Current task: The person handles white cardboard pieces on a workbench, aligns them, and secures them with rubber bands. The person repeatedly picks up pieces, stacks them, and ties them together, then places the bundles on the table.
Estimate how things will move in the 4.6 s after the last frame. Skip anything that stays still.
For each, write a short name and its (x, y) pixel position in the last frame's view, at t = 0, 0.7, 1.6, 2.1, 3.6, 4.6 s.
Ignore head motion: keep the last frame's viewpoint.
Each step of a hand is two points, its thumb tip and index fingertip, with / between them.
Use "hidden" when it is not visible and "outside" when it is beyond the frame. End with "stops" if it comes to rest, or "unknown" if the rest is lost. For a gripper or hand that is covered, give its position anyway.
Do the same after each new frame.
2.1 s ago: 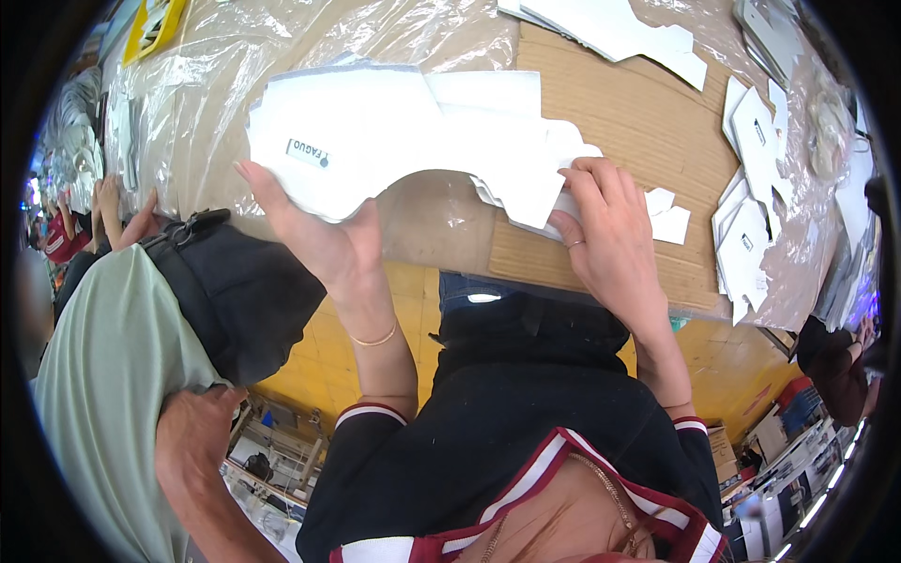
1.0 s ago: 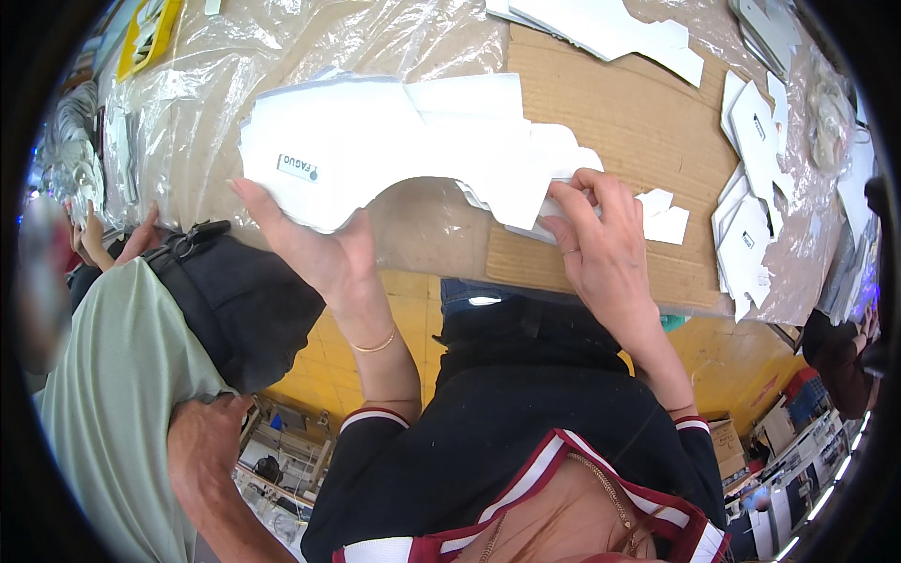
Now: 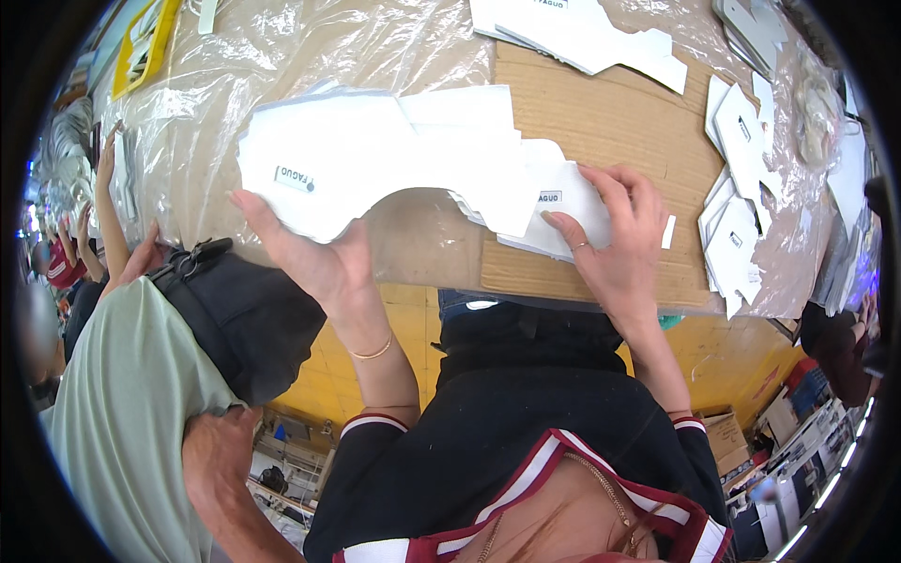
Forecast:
stack of white logo-printed pieces: (359, 155) (335, 160) (545, 216) (581, 230) (580, 169) (376, 133)
white logo-printed cut piece: (570, 211) (563, 212) (519, 192) (492, 180) stops
white logo-printed cut piece: hidden hidden hidden (591, 231) (590, 172) (654, 193)
left hand: (237, 200)/(265, 147) (211, 227)/(237, 161) (426, 174)/(489, 126) (551, 136)/(589, 144) (547, 68)/(600, 103) (279, 97)/(343, 63)
right hand: (561, 216)/(589, 175) (561, 205)/(584, 168) (616, 225)/(655, 141) (638, 219)/(675, 159) (616, 179)/(661, 138) (661, 108)/(645, 116)

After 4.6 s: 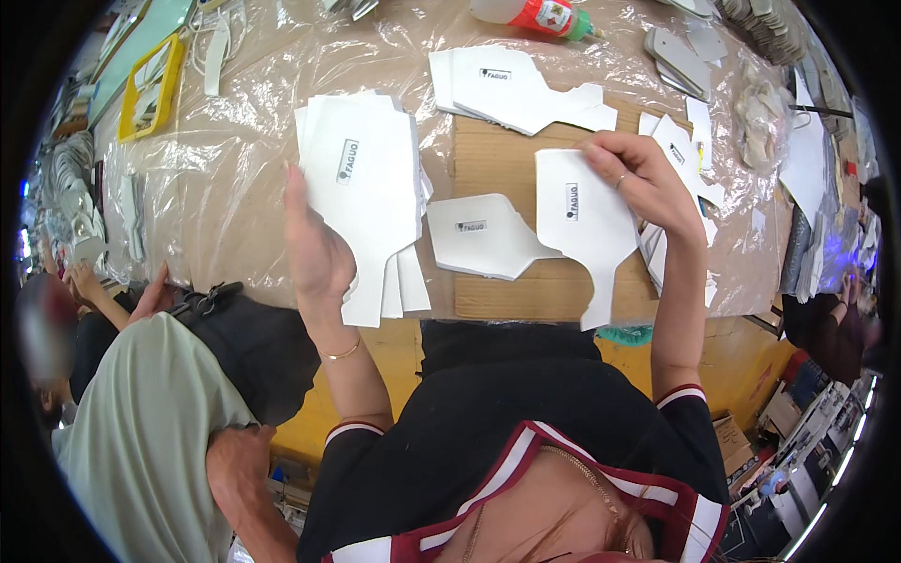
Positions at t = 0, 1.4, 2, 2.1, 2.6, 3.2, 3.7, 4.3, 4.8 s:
stack of white logo-printed pieces: (366, 197) (369, 188) (485, 211) (491, 219) (513, 247) (473, 267) (456, 256) (453, 260) (483, 257)
white logo-printed cut piece: (588, 225) (512, 254) hidden hidden hidden hidden hidden hidden hidden
white logo-printed cut piece: (369, 194) (368, 181) (500, 209) (509, 217) (532, 239) (492, 272) (529, 242) hidden hidden
left hand: (290, 169)/(337, 139) (280, 184)/(314, 137) (403, 225)/(460, 165) (417, 234)/(473, 171) (452, 202)/(478, 182) (508, 210)/(505, 204) (478, 182)/(486, 182) (366, 174)/(436, 164) (453, 149)/(499, 196)
right hand: (588, 156)/(579, 162) (536, 245)/(538, 227) (520, 234)/(557, 181) (529, 236)/(560, 184) (560, 238)/(574, 200) (532, 276)/(532, 274) (576, 225)/(574, 217) (586, 169)/(570, 176) (535, 268)/(573, 262)

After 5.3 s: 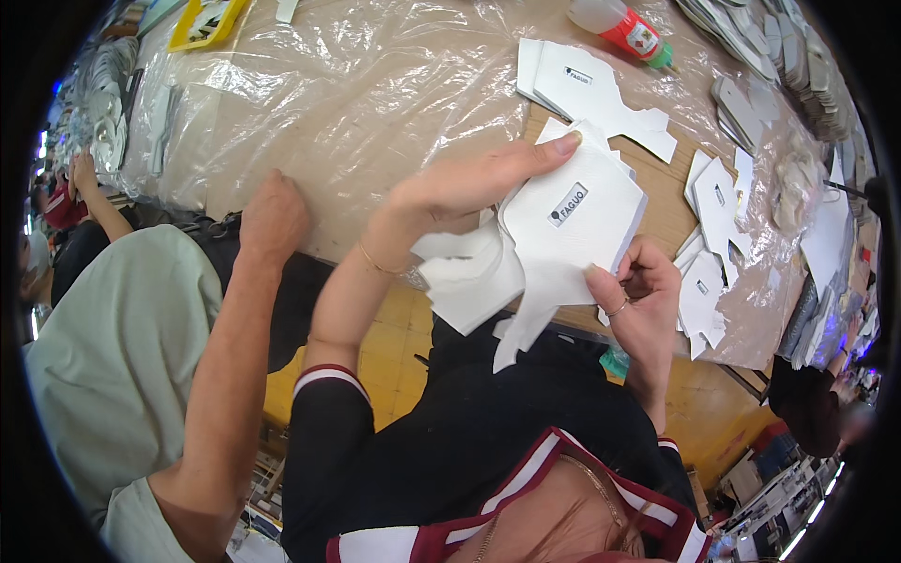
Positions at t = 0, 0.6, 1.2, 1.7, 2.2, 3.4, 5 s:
stack of white logo-printed pieces: (542, 239) (569, 267) (571, 271) (569, 268) (569, 250) (549, 247) (553, 265)
left hand: (575, 132)/(588, 183) (655, 215)/(589, 246) (632, 212)/(589, 243) (627, 207)/(596, 238) (603, 166)/(591, 193) (559, 142)/(571, 198) (603, 216)/(583, 215)
right hand: (585, 274)/(612, 280) (605, 272)/(612, 288) (609, 267)/(619, 295) (607, 263)/(613, 284) (622, 256)/(640, 262) (598, 242)/(636, 210) (594, 255)/(635, 228)

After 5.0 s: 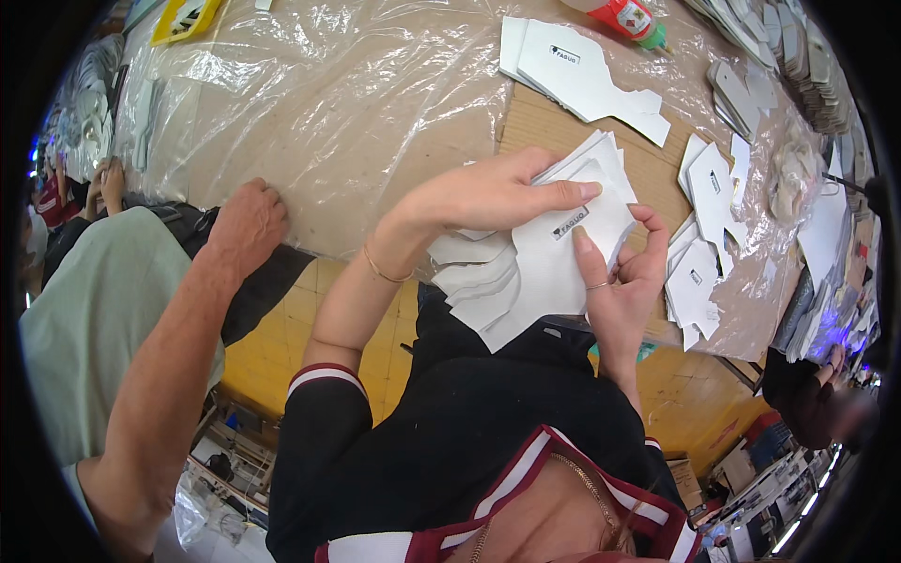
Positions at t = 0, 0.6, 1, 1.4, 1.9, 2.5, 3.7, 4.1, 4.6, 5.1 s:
stack of white logo-printed pieces: (538, 246) (535, 234) (517, 207) (520, 220) (541, 239) (555, 241) (566, 236) (546, 221) (517, 210) (562, 212)
white logo-printed cut piece: (556, 251) (554, 235) (618, 213) (618, 262) (612, 302) (679, 273) stops
white logo-printed cut piece: hidden hidden (539, 198) (534, 217) (555, 237) (572, 239) (584, 234) (639, 215) (593, 279) hidden
white logo-printed cut piece: hidden hidden hidden hidden hidden hidden hidden (565, 216) (513, 206) (571, 208)
left hand: (590, 194)/(570, 194) (569, 141)/(566, 180) (543, 115)/(548, 153) (521, 107)/(547, 154) (555, 125)/(568, 182) (574, 128)/(580, 179) (573, 135)/(600, 167) (530, 119)/(570, 156) (445, 104)/(504, 110) (504, 161)/(555, 150)
right hand: (581, 236)/(625, 208) (576, 230)/(628, 194) (654, 226)/(699, 195) (639, 235)/(640, 204) (606, 255)/(601, 227) (719, 256)/(725, 236) (613, 224)/(651, 190) (680, 199)/(695, 170) (624, 186)/(632, 165) (590, 208)/(623, 186)

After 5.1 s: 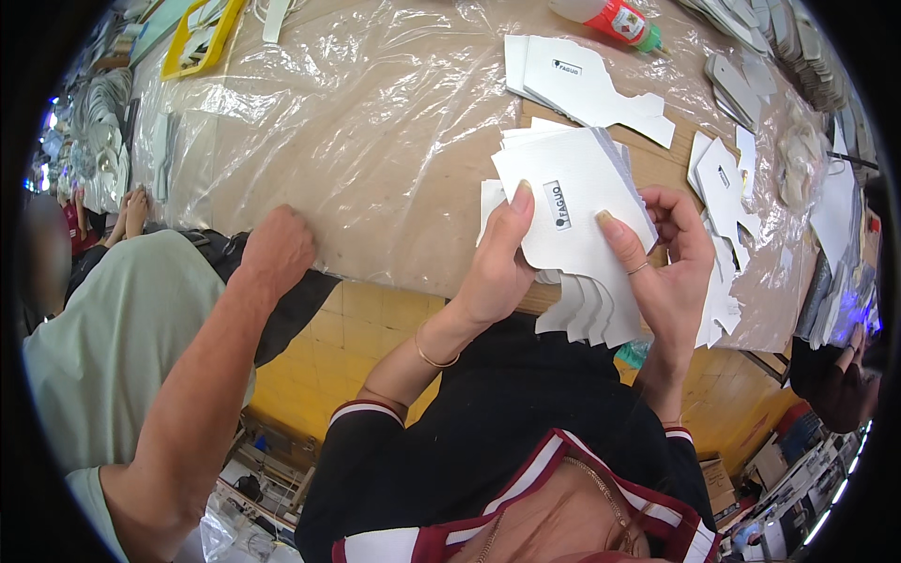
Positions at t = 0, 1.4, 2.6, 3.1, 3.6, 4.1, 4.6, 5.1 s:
stack of white logo-printed pieces: (577, 228) (560, 211) (595, 232) (587, 221) (594, 222) (590, 228) (533, 205) (563, 212)
white logo-printed cut piece: (584, 225) (721, 208) (714, 163) stops
white logo-printed cut piece: hidden (562, 211) (618, 231) (788, 241) (736, 191) stops
white logo-printed cut piece: hidden hidden hidden (591, 221) (600, 219) (595, 228) (684, 211) (615, 302)
white logo-printed cut piece: hidden hidden hidden hidden hidden hidden (536, 201) (568, 210)
left hand: (519, 184)/(566, 168) (474, 158)/(530, 148) (527, 170)/(567, 174) (518, 161)/(554, 159) (526, 155)/(578, 160) (531, 166)/(578, 168) (459, 159)/(516, 146) (496, 166)/(544, 159)
right hand: (604, 222)/(634, 197) (727, 214)/(733, 202) (642, 232)/(658, 217) (804, 251)/(807, 241) (734, 234)/(762, 227) (621, 222)/(636, 204) (700, 202)/(702, 188) (602, 224)/(622, 203)

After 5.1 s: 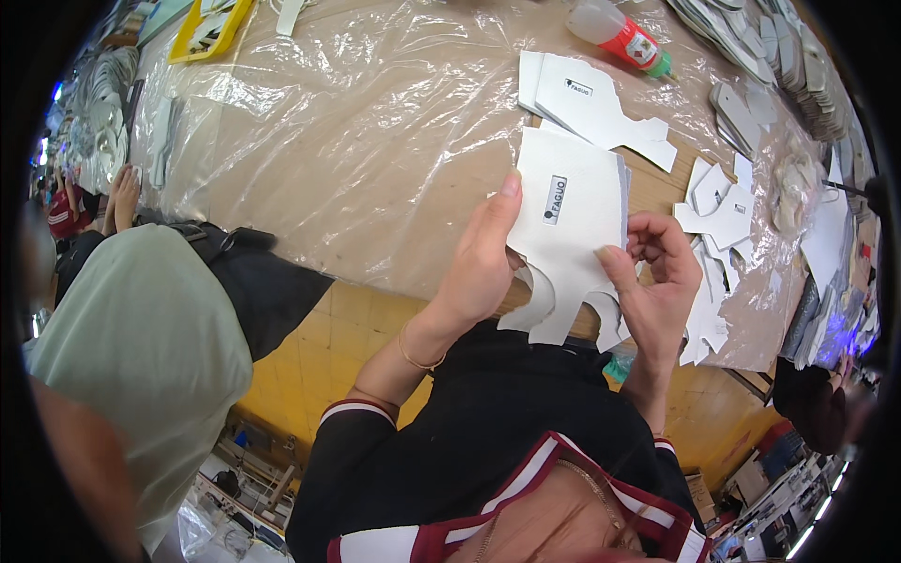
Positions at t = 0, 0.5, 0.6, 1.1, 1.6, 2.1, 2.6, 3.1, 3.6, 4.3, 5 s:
stack of white logo-printed pieces: (567, 229) (562, 251) (555, 264) (556, 265) (560, 259) (592, 260) (589, 258) (590, 269) (593, 270) (559, 217) (450, 170)
white logo-printed cut piece: (572, 228) (565, 251) (559, 264) (561, 265) (565, 259) (595, 261) (593, 258) (596, 270) (598, 271) (624, 229) (606, 265)
left hand: (507, 180)/(551, 177) (568, 185)/(582, 218) (581, 200)/(580, 233) (594, 208)/(587, 233) (590, 202)/(588, 228) (594, 226)/(596, 236) (589, 220)/(592, 223) (584, 242)/(596, 202) (587, 256)/(596, 204) (548, 198)/(560, 193) (386, 147)/(426, 131)
right hand: (604, 243)/(623, 224) (583, 273)/(587, 256) (570, 287)/(571, 271) (564, 296)/(564, 284) (576, 286)/(577, 273) (596, 261)/(646, 213) (589, 255)/(636, 215) (608, 270)/(644, 214) (604, 275)/(648, 225) (652, 243)/(657, 233) (634, 255)/(638, 232)

